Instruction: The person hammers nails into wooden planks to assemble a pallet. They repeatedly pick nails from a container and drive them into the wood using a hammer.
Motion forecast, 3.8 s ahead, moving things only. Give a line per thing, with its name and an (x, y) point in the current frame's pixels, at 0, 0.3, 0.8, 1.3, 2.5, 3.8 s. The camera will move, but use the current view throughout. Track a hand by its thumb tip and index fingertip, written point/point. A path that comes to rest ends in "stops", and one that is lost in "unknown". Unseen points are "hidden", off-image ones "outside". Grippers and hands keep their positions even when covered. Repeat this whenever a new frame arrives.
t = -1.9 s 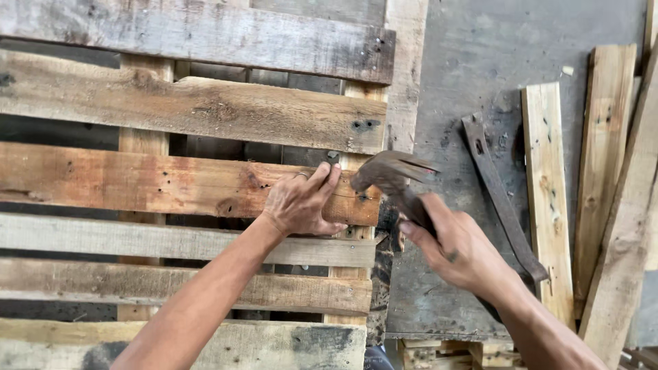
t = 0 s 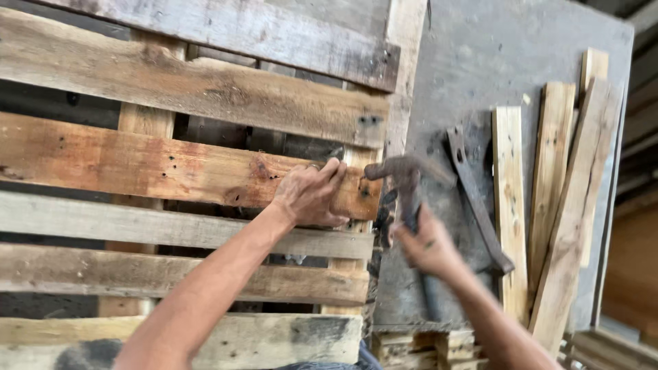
rusty claw hammer: (409, 203) (601, 236) (592, 238) (586, 262) (399, 217) (372, 260)
wide tan plank with notched edge: (195, 87) (195, 87) (195, 87) (195, 87) (195, 87) (169, 76)
left hand: (346, 223)/(337, 160) (348, 227)/(335, 164) (348, 228)/(337, 164) (349, 224)/(335, 163) (349, 221)/(345, 159) (304, 143)/(304, 71)
right hand: (407, 230)/(413, 228) outside/(628, 226) (654, 239)/(638, 210) (613, 248)/(607, 232) (385, 237)/(392, 235) (359, 272)/(368, 250)

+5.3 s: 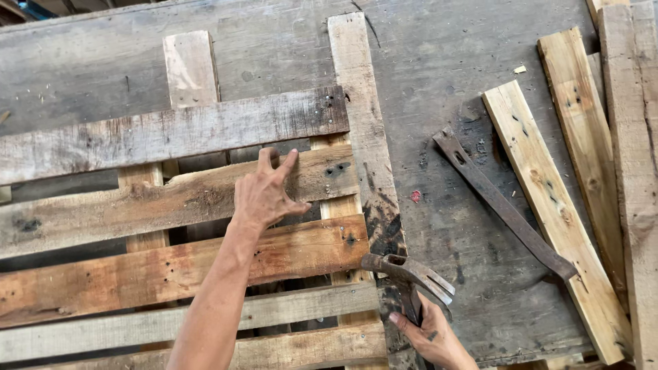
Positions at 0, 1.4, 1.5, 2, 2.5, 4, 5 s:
rusty claw hammer: (410, 296) (405, 232) (410, 233) (410, 244) (394, 192) (405, 227) (387, 178)
bunch of nails: hidden (258, 202) (263, 205) (286, 193) (305, 156) (292, 175) (300, 174)
left hand: (307, 215)/(294, 153) (241, 191)/(252, 177) (247, 194)/(256, 179) (283, 185)/(282, 179) (316, 152)/(309, 144) (311, 162)/(306, 160) (312, 156)/(306, 156)
right hand: (392, 314)/(396, 310) (401, 252)/(407, 228) (401, 253)/(409, 228) (401, 257)/(409, 239) (388, 218)/(396, 203) (396, 241)/(395, 247) (378, 192)/(376, 195)

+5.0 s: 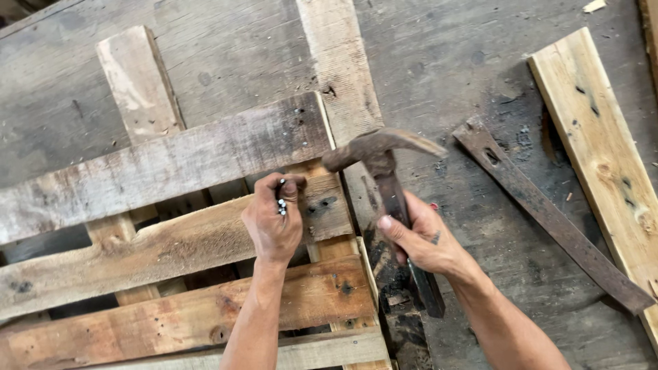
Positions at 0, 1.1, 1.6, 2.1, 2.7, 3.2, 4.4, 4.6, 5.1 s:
rusty claw hammer: (392, 195) (390, 194) (398, 188) (410, 200) (378, 231) (410, 202) (365, 199) (432, 181) (393, 215)
bunch of nails: (281, 203) (294, 204) (294, 201) (291, 196) (303, 181) (311, 172) (278, 165) (280, 164) (270, 170)
left hand: (292, 180)/(286, 178) (304, 179)/(297, 177) (303, 178)/(295, 177) (309, 176)/(306, 172) (319, 164)/(316, 161) (328, 162)/(326, 159) (288, 156)/(281, 153) (288, 154)/(281, 152) (282, 152)/(262, 151)
right hand: (379, 218)/(379, 215) (384, 217)/(392, 218) (388, 216)/(395, 216) (405, 227)/(410, 223) (392, 259)/(403, 226) (393, 232)/(409, 216) (370, 216)/(384, 204) (449, 221)/(452, 196) (405, 236)/(413, 222)

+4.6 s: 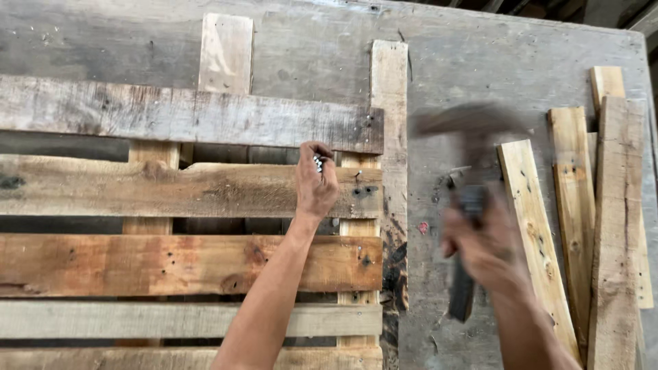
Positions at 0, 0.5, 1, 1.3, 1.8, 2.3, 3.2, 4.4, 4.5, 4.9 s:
rusty claw hammer: (473, 180) (461, 184) (409, 220) (406, 235) (407, 238) (433, 321) (258, 342) (25, 314) stops
bunch of nails: (319, 163) (317, 163) (322, 159) (307, 173) (249, 306) outside outside outside outside outside
narrow brown plank: (164, 360) (164, 360) (164, 360) (164, 360) (164, 360) (164, 360) (164, 360) outside outside outside
left hand: (326, 159)/(327, 154) (331, 153)/(321, 145) (334, 154)/(334, 151) (311, 157)/(305, 149) (246, 289)/(250, 272) outside outside outside outside outside
right hand: (463, 218)/(465, 204) (443, 215)/(446, 210) (400, 241)/(405, 233) (393, 255)/(401, 233) (386, 247)/(391, 239) (410, 338)/(421, 339) outside/(283, 343) outside outside outside

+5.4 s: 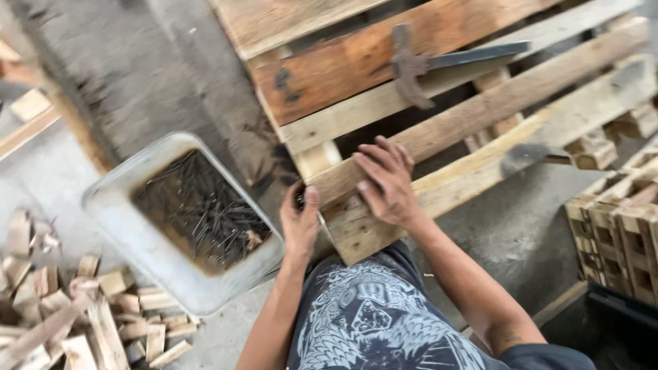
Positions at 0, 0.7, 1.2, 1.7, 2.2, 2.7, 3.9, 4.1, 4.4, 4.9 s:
bunch of nails: (300, 200) (300, 194) (301, 197) (307, 197) (306, 199) (313, 204) (302, 219) (301, 221) stops
orange-stained plank: (442, 31) (442, 31) (442, 31) (442, 31) (442, 31) (442, 31) (452, 15) stops
narrow pale plank: (473, 67) (474, 62) (478, 58) (476, 61) (481, 60) (469, 66) (483, 55) (483, 55) (471, 64) (482, 48)
narrow brown plank: (488, 108) (493, 101) (496, 100) (493, 99) (493, 100) (480, 106) (499, 99) (496, 98) (491, 102) (499, 91)
left hand: (314, 190)/(309, 181) (311, 186)/(293, 170) (313, 189)/(290, 164) (317, 185)/(297, 161) (317, 188)/(298, 164) (324, 194)/(322, 184) (320, 198)/(310, 188) (319, 200)/(308, 190) (319, 208)/(308, 195) (317, 216)/(310, 205)
right hand: (361, 183)/(358, 154) (319, 142)/(318, 117) (321, 150)/(316, 128) (327, 151)/(324, 131) (331, 152)/(326, 133) (333, 149)/(326, 130) (274, 122)/(283, 71) (281, 136)/(295, 113) (283, 161)/(302, 145) (283, 166)/(300, 143)

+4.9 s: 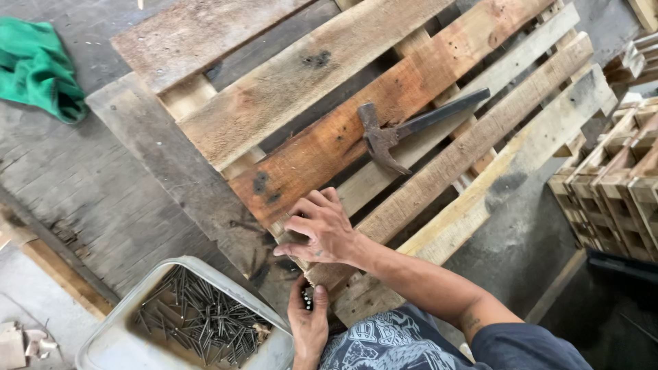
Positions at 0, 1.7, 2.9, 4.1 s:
bunch of nails: (307, 299) hidden (323, 292) (318, 296)
wide tan plank with notched edge: (344, 43) (375, 21) stops
left hand: (321, 288)/(312, 273) (319, 266)/(306, 256) (334, 278)/(321, 264) (328, 281)/(313, 268)
right hand: (278, 258)/(290, 232) (246, 150)/(233, 122) (296, 207)/(289, 177) (293, 204)/(289, 171)

